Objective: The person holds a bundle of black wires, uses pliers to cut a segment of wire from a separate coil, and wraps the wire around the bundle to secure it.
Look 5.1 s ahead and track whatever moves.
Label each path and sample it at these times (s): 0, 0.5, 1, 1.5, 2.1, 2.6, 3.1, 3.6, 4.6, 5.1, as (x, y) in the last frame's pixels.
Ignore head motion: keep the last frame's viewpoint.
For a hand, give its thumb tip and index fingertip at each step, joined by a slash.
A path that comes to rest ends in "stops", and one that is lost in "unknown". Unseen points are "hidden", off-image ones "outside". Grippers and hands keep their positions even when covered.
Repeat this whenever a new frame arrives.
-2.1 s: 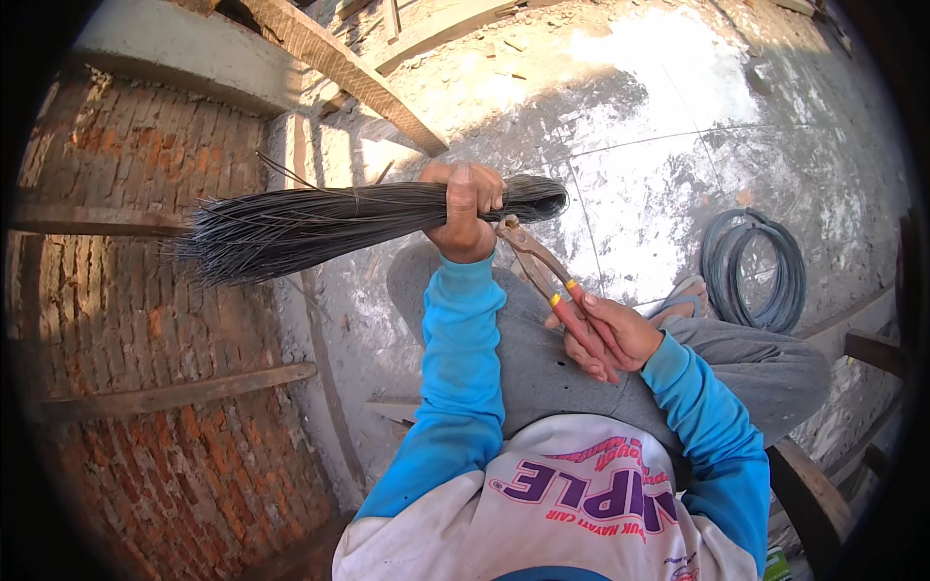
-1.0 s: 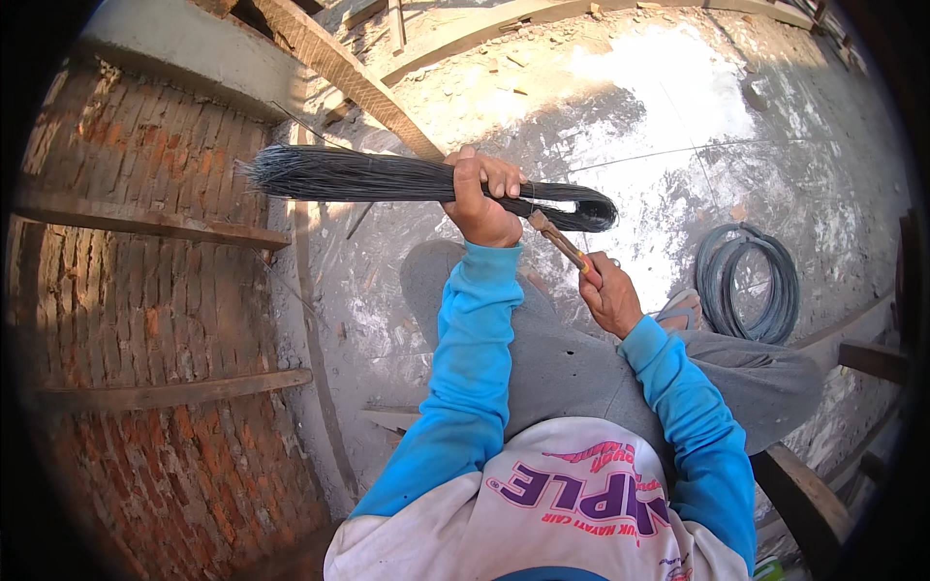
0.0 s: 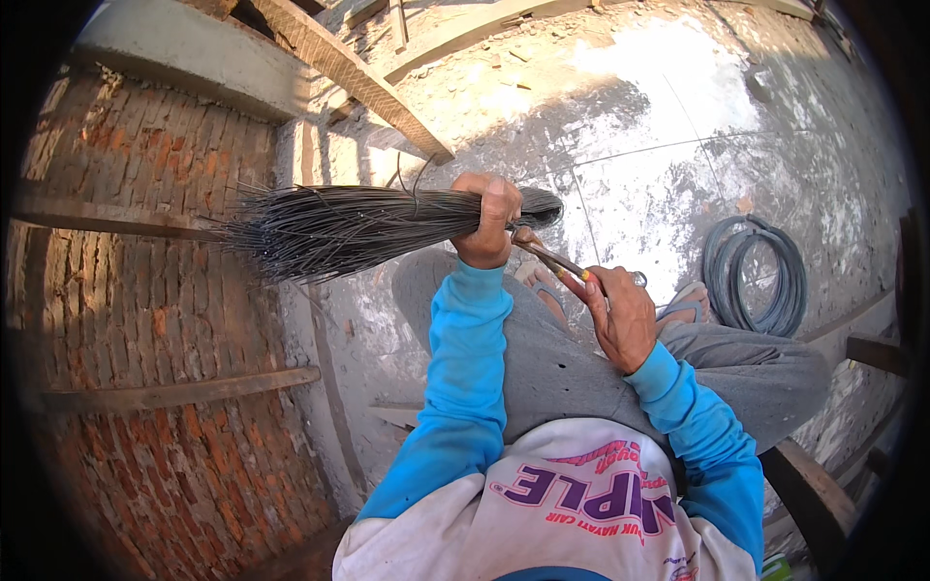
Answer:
folded bundle of black wires: (403, 218) (409, 199) (425, 181) (417, 184) (414, 193) (433, 196) (448, 188) (450, 192) (446, 204) (452, 200)
red-handled pliers: (564, 267) (557, 289) (566, 272) (599, 252) (575, 271) stops
left hand: (497, 184)/(499, 197) (500, 173)/(503, 194) (480, 159)/(487, 176) (480, 166)/(489, 184) (496, 185)/(499, 203) (537, 197)/(535, 204) stops
right hand: (578, 297)/(592, 270) (565, 313)/(561, 287) (583, 302)/(567, 279) (598, 277)/(593, 277) (599, 311)/(593, 305) (600, 311)/(597, 296) (596, 303)/(598, 285) (589, 302)/(590, 269) (582, 306)/(591, 282) (576, 304)/(590, 296)

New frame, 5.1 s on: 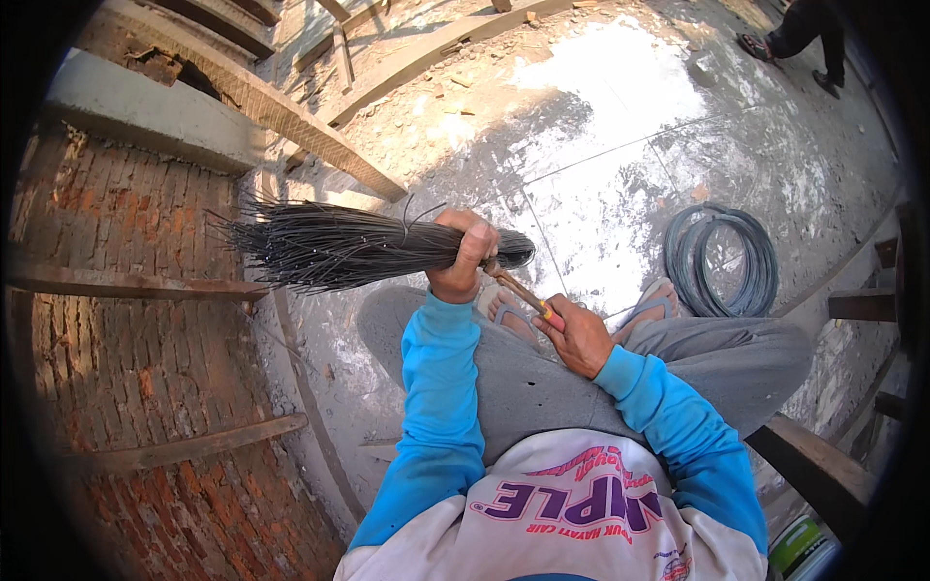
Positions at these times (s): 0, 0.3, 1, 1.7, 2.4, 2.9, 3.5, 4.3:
folded bundle of black wires: (392, 247) (405, 248) (461, 233) (419, 219) (514, 225) (498, 218) (549, 227) (593, 237)
red-handled pliers: (526, 296) (521, 300) (540, 288) (565, 252) (576, 247) (577, 244) (650, 187) (672, 184)
left hand: (476, 229)/(475, 242) (477, 230)/(476, 242) (517, 224)/(512, 231) (458, 202)/(458, 214) (563, 238)/(560, 252) (541, 221)/(541, 233) (582, 234)/(576, 254) (602, 250)/(586, 248)
right hand: (535, 325)/(548, 314) (528, 324)/(545, 315) (536, 311)/(547, 309) (552, 284)/(560, 277) (551, 303)/(588, 276) (556, 291)/(581, 270) (616, 207)/(616, 193) (656, 196)/(656, 204)

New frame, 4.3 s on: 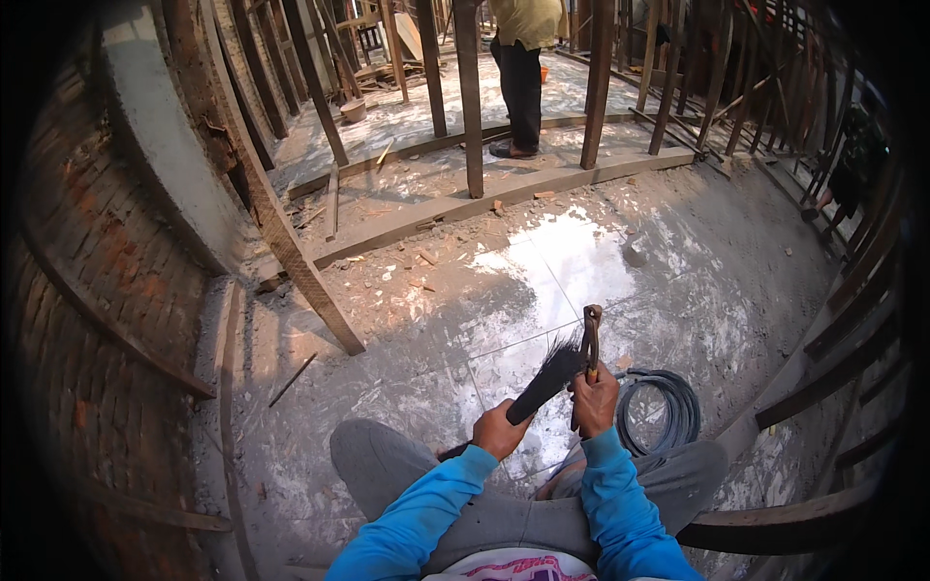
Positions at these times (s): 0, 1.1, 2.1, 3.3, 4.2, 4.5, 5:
folded bundle of black wires: (526, 402) (491, 407) (489, 408) (475, 403) (374, 400) (323, 413) (321, 484)
red-handled pliers: (591, 357) (602, 377) (545, 403) (537, 407) (553, 413) (552, 414) (539, 428)
left hand: (533, 412)/(519, 411) (517, 399)/(509, 406) (512, 396)/(505, 402) (494, 383)/(482, 379) (340, 381)/(348, 377) (257, 434)/(272, 428) (271, 499)/(282, 495)
right hand: (578, 367)/(578, 373) (589, 373)/(587, 377) (530, 409)/(534, 412) (535, 408)/(539, 411) (552, 408)/(555, 411) (547, 417)/(551, 421) (531, 442)/(542, 445)

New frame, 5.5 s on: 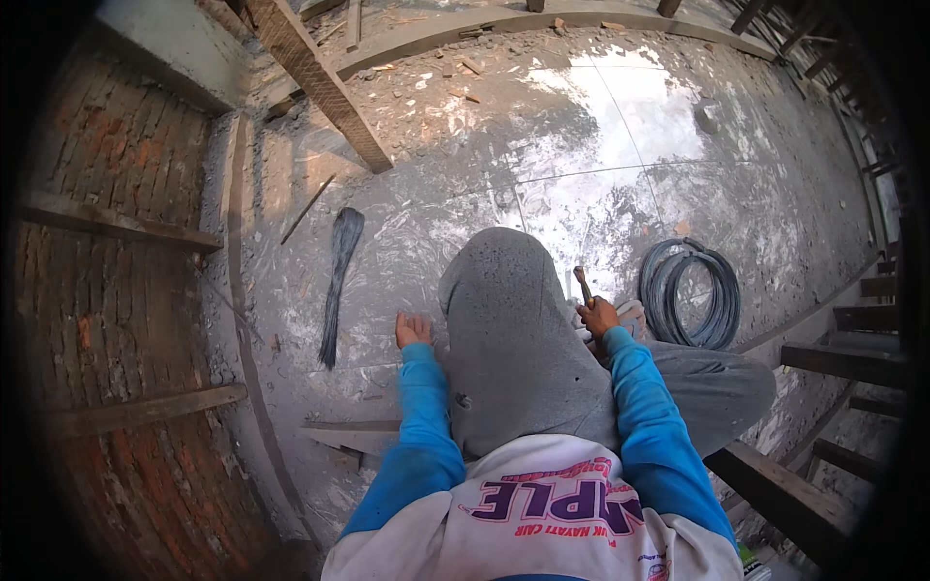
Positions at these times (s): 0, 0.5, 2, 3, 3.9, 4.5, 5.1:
folded bundle of black wires: (337, 285) (348, 277) (353, 222) stops
red-handled pliers: (587, 295) (567, 300) (570, 308) stops
thick cut-open wire coil: (689, 295) (689, 295) (691, 306) (694, 302) (677, 305) (711, 317) (723, 327)
left hand: (396, 308)/(403, 315) (383, 247)/(396, 236) (505, 226)/(496, 202) (500, 243)/(488, 215) (475, 239)/(462, 216) (482, 243)/(473, 214) (476, 248)/(466, 219)
right hand: (581, 308)/(592, 313) (557, 308)/(566, 302) (652, 282)/(659, 283) (682, 272)/(681, 276) (715, 278)/(716, 267) (734, 281)/(747, 274) (731, 274)/(746, 277)

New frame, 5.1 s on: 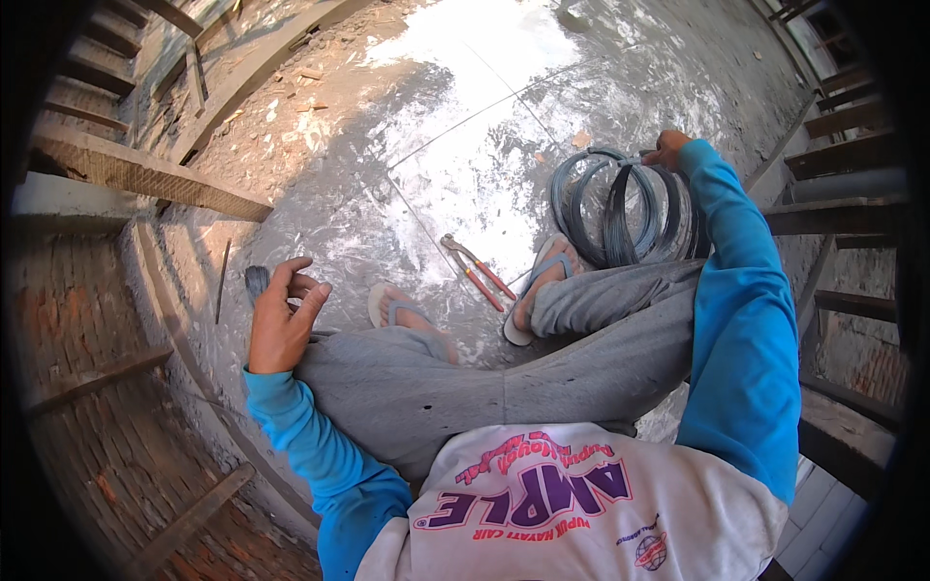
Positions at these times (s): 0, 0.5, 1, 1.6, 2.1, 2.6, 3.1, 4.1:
thick cut-open wire coil: (657, 221) (658, 204) (653, 195) (612, 207) (555, 192) (398, 221) (384, 231) (336, 261)
left hand: (324, 287)/(307, 261) (328, 288)/(311, 262) (316, 294)/(300, 270) (329, 288)/(312, 263) (398, 268)/(376, 222) (474, 194)/(481, 207) (437, 189)/(441, 221) (323, 289)/(348, 288)
right hand: (642, 162)/(663, 157) (643, 138)/(662, 136) (652, 113)/(674, 118) (590, 200)/(600, 182) (562, 127)/(576, 125) (408, 127)/(421, 123) (408, 200)/(423, 187) (435, 219)/(431, 212)

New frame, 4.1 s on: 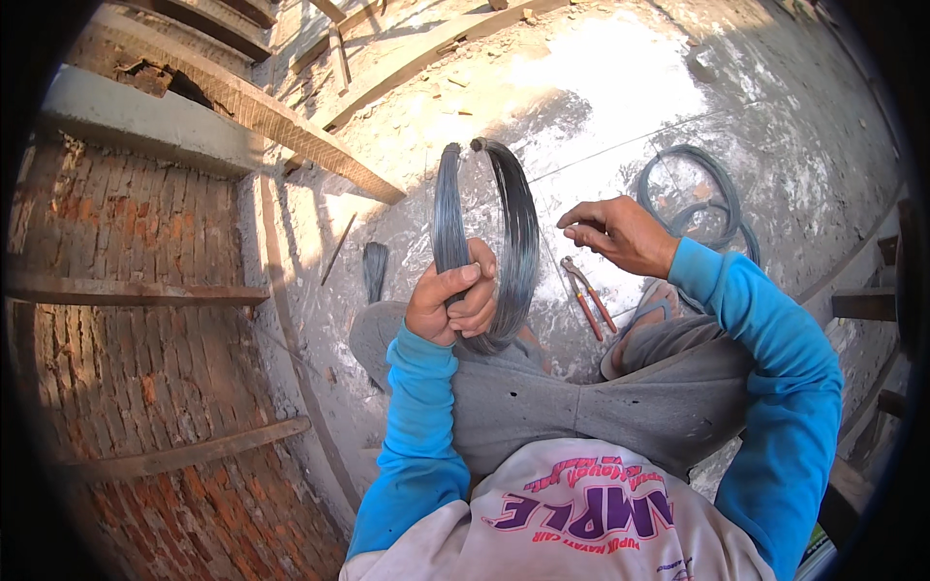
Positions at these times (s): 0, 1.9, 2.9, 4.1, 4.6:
thick cut-open wire coil: (487, 244) (499, 260) (474, 246) (512, 229) (516, 231)
left hand: (470, 264)/(491, 270) (483, 284)/(505, 276) (486, 232)/(503, 218) unknown
right hand: (573, 233)/(569, 227) (546, 238)/(545, 250) (541, 255)/(543, 257) (529, 210)/(527, 198) (537, 214)/(535, 226)

